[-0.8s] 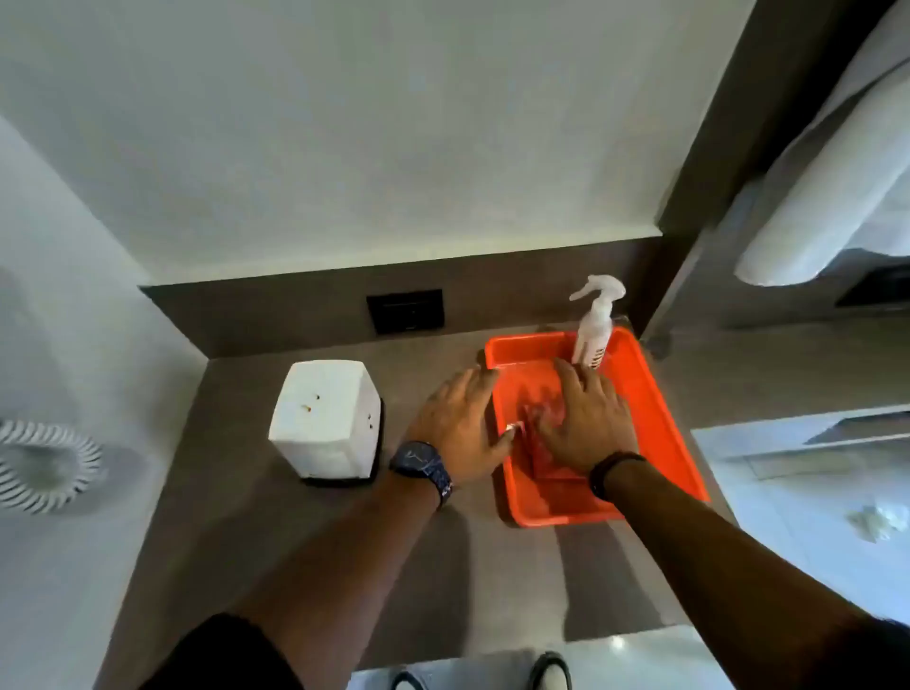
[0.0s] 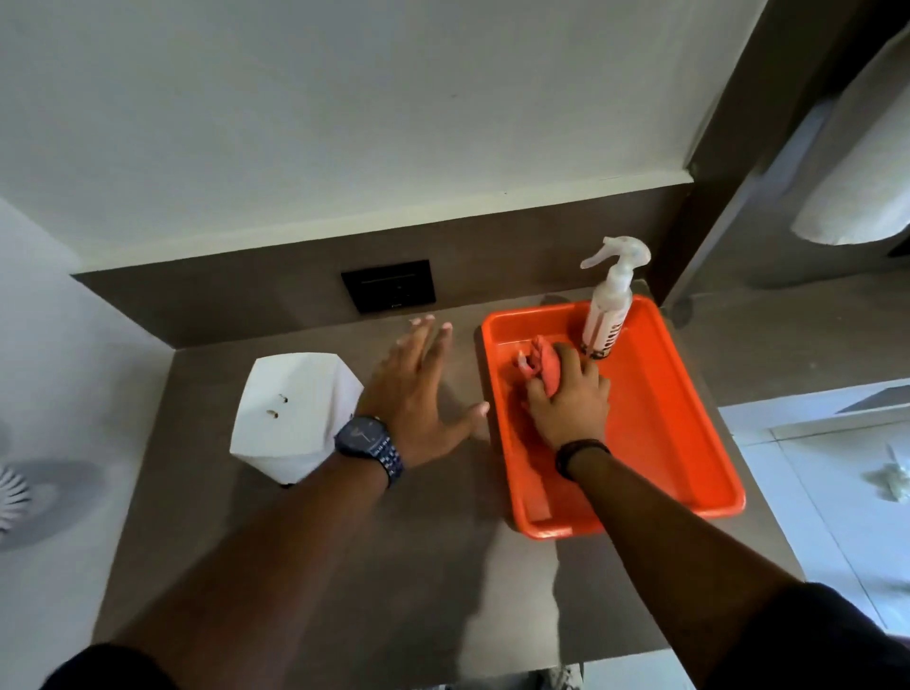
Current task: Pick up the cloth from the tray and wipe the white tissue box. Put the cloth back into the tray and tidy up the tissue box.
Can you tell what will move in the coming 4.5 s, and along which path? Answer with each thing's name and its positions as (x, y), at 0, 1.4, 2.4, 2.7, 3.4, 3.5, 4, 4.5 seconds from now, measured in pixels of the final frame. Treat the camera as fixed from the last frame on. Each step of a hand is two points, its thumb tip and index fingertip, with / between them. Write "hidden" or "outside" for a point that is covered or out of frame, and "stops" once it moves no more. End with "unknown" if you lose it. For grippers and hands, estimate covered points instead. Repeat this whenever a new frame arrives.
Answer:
red-orange cleaning cloth: (542, 366) (349, 398) (292, 384) (292, 383) (293, 386) (296, 386) (417, 353) (428, 355)
white tissue box with black base: (294, 417) (308, 420) (285, 443) (280, 447) (291, 445) (302, 437) (308, 425) (314, 427)
left hand: (484, 406)/(445, 325) (318, 471)/(322, 355) (296, 482)/(266, 363) (291, 466)/(265, 365) (305, 460)/(262, 371) (310, 458)/(261, 367) (278, 496)/(311, 339) (364, 380)/(295, 343)
right hand: (528, 378)/(550, 352) (341, 411)/(359, 385) (256, 422)/(267, 371) (263, 425)/(264, 379) (280, 430)/(274, 385) (298, 419)/(287, 377) (408, 328)/(416, 320) (428, 330)/(425, 319)

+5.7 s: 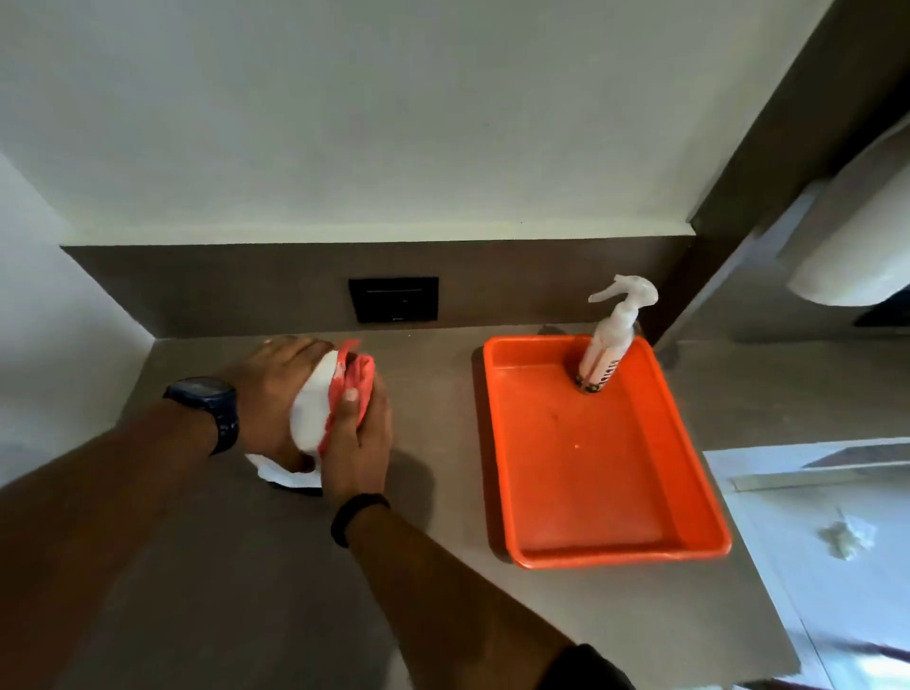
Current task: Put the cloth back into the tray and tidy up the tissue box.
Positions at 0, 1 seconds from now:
right hand: (346, 384)/(365, 361) (328, 385)/(345, 368)

